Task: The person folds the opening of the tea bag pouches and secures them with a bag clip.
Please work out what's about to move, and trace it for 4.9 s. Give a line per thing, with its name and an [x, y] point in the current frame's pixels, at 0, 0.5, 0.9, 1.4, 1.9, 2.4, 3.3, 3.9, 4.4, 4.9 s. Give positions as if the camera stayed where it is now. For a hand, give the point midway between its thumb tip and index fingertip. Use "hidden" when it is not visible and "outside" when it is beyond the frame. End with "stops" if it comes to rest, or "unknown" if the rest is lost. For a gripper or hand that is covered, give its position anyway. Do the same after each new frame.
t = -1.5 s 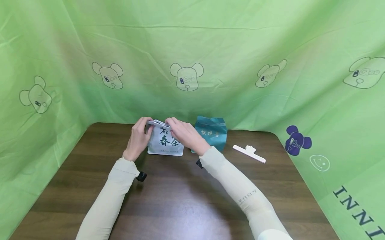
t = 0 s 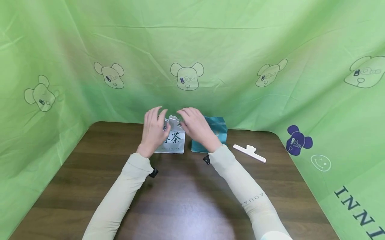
teal tea pouch: [215, 132] [207, 136] [208, 136] [208, 136] [209, 144] [200, 153] [200, 153] [204, 157] stops
left hand: [177, 116] [208, 118] [216, 119] [217, 121] [215, 126] [206, 135] [206, 137] [221, 137] stops
right hand: [190, 117] [216, 118] [223, 120] [224, 121] [224, 126] [213, 135] [220, 139] [224, 141] stops

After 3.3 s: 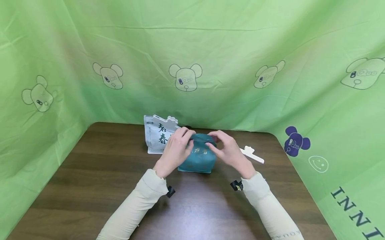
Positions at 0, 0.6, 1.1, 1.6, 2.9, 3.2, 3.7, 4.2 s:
left hand: [204, 137] [220, 138] [219, 140] [220, 140] [217, 139] [211, 136] [211, 136] [213, 139]

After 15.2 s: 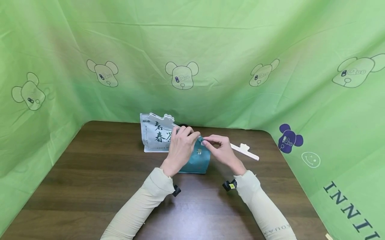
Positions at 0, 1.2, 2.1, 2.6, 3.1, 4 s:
right hand: [213, 142] [211, 140] [215, 134] [241, 135] [249, 145] [253, 147]

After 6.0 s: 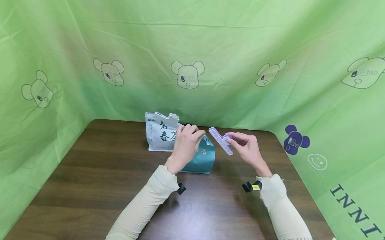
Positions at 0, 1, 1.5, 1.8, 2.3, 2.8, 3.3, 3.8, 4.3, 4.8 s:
pale lilac bag clip: [221, 141] [217, 148] [215, 145] [214, 143] [213, 143] [211, 142] [209, 139] stops
left hand: [215, 135] [215, 134] [215, 132] [214, 131] [209, 130] [205, 130] stops
right hand: [237, 138] [232, 144] [230, 141] [229, 139] [228, 139] [227, 138] [225, 135] stops

